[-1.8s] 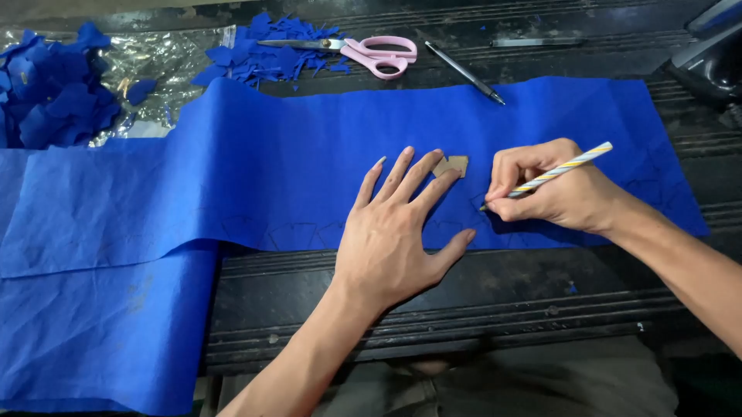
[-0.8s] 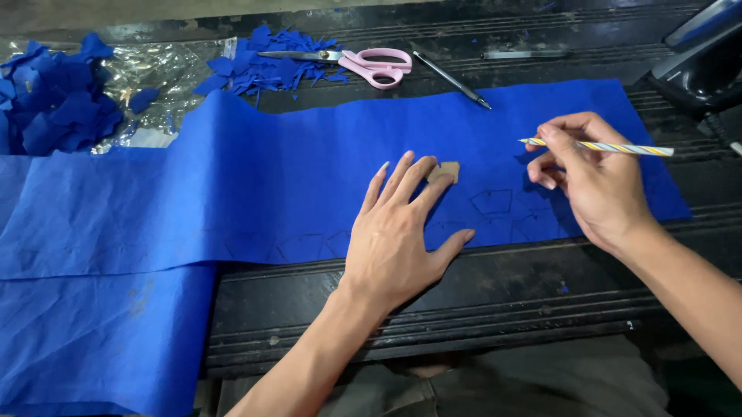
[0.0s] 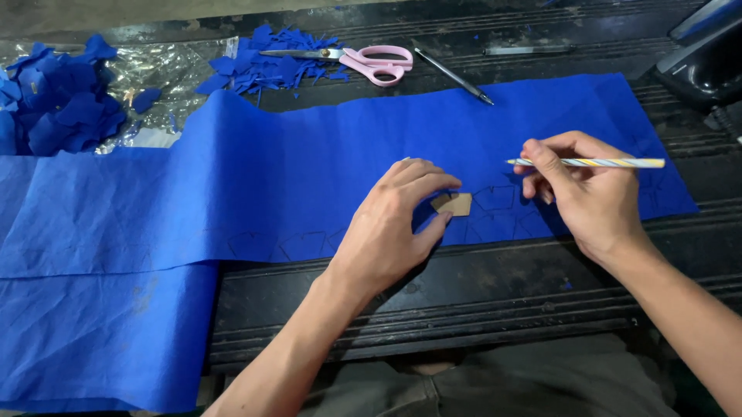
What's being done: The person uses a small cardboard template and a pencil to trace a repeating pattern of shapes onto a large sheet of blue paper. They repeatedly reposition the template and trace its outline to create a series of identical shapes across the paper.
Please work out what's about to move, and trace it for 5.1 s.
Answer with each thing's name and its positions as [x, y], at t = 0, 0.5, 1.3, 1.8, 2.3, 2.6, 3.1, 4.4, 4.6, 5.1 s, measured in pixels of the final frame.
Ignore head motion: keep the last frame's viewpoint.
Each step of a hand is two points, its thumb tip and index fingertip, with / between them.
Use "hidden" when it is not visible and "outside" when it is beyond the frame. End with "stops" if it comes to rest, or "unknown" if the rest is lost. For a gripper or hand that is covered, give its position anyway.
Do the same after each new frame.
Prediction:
yellow and white striped pencil: [586, 162] [577, 165] [576, 166] [577, 166] [577, 166] [575, 168] [574, 167] [510, 210] stops
left hand: [446, 212]/[462, 188] [450, 202]/[456, 203] [447, 202]/[453, 204] [447, 202]/[451, 203] [447, 204]/[452, 204] [450, 199]/[449, 206] [451, 201]/[452, 203] [442, 203]/[447, 202] stops
right hand: [529, 144]/[525, 156] [517, 151]/[513, 152] [519, 152]/[513, 154] [520, 150]/[514, 153] [514, 157]/[513, 152] [512, 162]/[510, 157] [513, 162]/[511, 156] [452, 221]/[460, 208] [443, 222]/[451, 207] [445, 224]/[451, 211]

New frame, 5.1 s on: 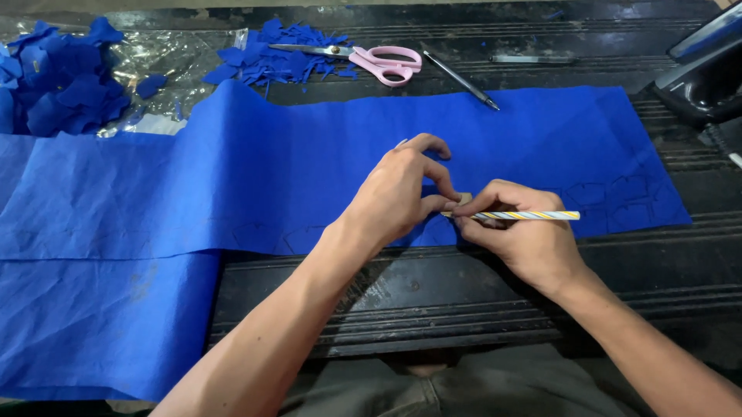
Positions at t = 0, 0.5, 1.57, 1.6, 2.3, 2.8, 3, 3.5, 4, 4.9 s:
yellow and white striped pencil: [511, 215] [509, 213] [511, 212] [512, 210] [511, 206] [511, 206] [514, 199] [514, 208] [535, 205] [556, 193]
right hand: [451, 223]/[457, 211] [449, 221]/[453, 210] [453, 220]/[457, 213] [453, 221]/[457, 213] [447, 219]/[459, 212] [452, 218]/[452, 213] [464, 217]/[461, 195] [456, 220]/[465, 211] [464, 219]/[483, 210] [491, 204]/[505, 199]

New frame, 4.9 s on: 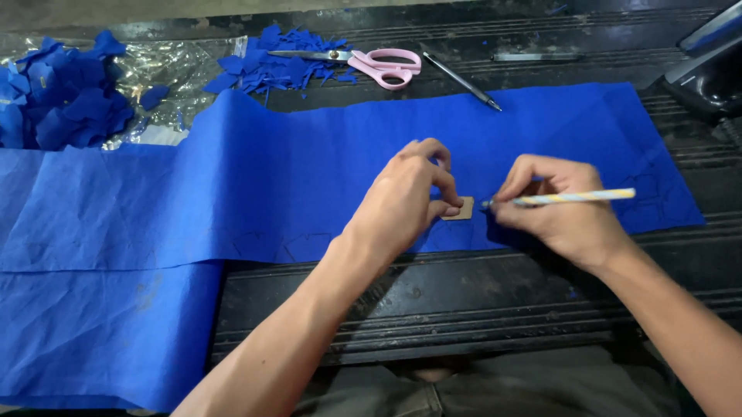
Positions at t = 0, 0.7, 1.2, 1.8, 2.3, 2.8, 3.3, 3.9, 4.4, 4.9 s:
yellow and white striped pencil: [559, 198] [538, 170] [537, 172] [524, 170] [530, 166] [525, 166] [530, 166] [534, 164] [528, 174] [528, 173]
left hand: [454, 212]/[456, 206] [461, 215]/[459, 221] [470, 211]/[457, 219] [467, 212]/[467, 215] [469, 209]/[466, 216] [469, 210]/[469, 213] [469, 210]/[468, 215] [468, 210]/[468, 212] [468, 207]/[459, 212] [468, 208]/[460, 215]
right hand: [492, 210]/[506, 205] [491, 196]/[492, 193] [487, 200]/[491, 188] [480, 206]/[479, 200] [484, 192]/[481, 195] [481, 193]/[480, 193] [484, 192]/[484, 192] [484, 186]/[484, 187] [469, 203]/[473, 201] [473, 202]/[477, 201]

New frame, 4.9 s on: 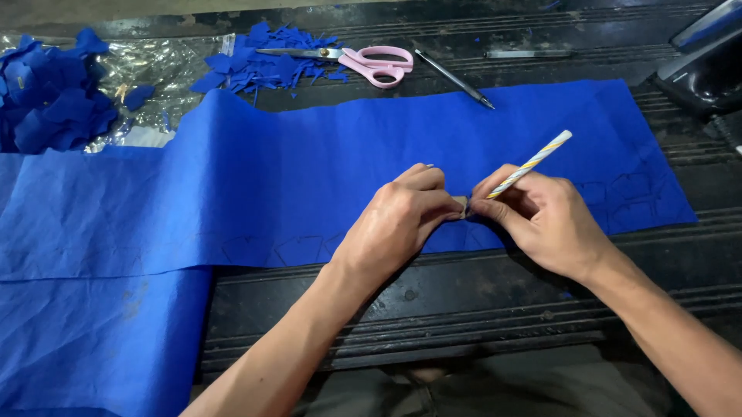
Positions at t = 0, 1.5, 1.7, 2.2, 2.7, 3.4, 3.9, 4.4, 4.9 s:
yellow and white striped pencil: [521, 173] [523, 199] [519, 201] [508, 183] [510, 180] [508, 183] stops
left hand: [461, 210]/[453, 217] [460, 212]/[456, 213] [464, 212]/[449, 215] [454, 214]/[440, 220] [447, 214]/[431, 222] stops
right hand: [466, 203]/[470, 201] [470, 200]/[467, 187] [466, 208]/[464, 193] [459, 192]/[450, 178] [453, 201]/[464, 185] [442, 203]/[460, 188] [447, 203]/[466, 194] stops

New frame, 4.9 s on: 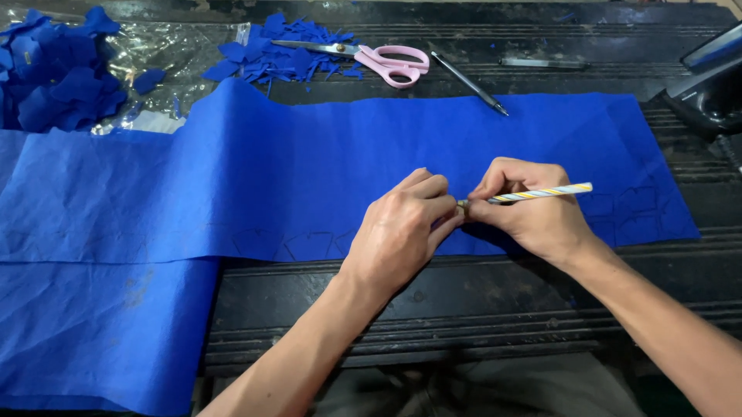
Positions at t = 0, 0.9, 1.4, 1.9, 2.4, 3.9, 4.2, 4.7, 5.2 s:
yellow and white striped pencil: [525, 195] [523, 192] [529, 163] [508, 145] [488, 146] [498, 151] [514, 152] stops
right hand: [457, 206]/[478, 199] [455, 202]/[470, 193] [471, 186]/[472, 167] [471, 178]/[464, 169] [456, 185]/[451, 177] [465, 184]/[459, 177] [478, 183]/[473, 175] [476, 183]/[472, 176] [474, 186]/[470, 181]

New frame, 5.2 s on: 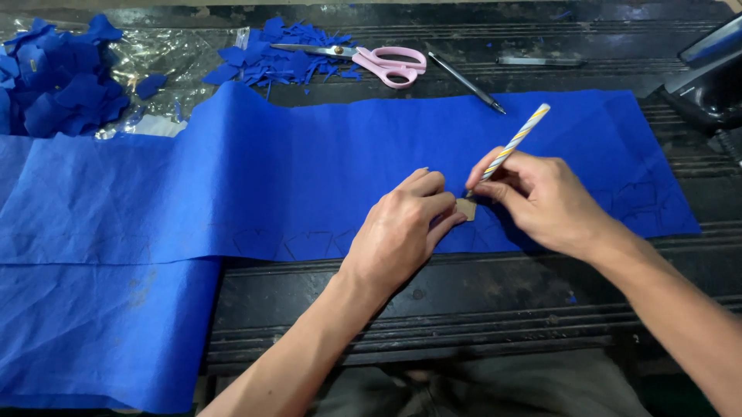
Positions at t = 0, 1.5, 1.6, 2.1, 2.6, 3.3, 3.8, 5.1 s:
yellow and white striped pencil: [508, 151] [500, 145] [504, 146] [516, 150] [501, 146] [579, 150] [539, 220] [488, 165]
left hand: [464, 212]/[443, 222] [467, 213]/[444, 222] [466, 214]/[444, 223] [465, 214]/[442, 224] [465, 213]/[441, 222] [467, 214]/[445, 223] [464, 211]/[452, 219] [483, 259]/[466, 211]
right hand: [472, 184]/[468, 179] [479, 183]/[474, 183] [483, 184]/[475, 182] [483, 183]/[476, 182] [465, 183]/[462, 172] [512, 163]/[517, 160] [478, 219]/[479, 206] [447, 203]/[447, 197]

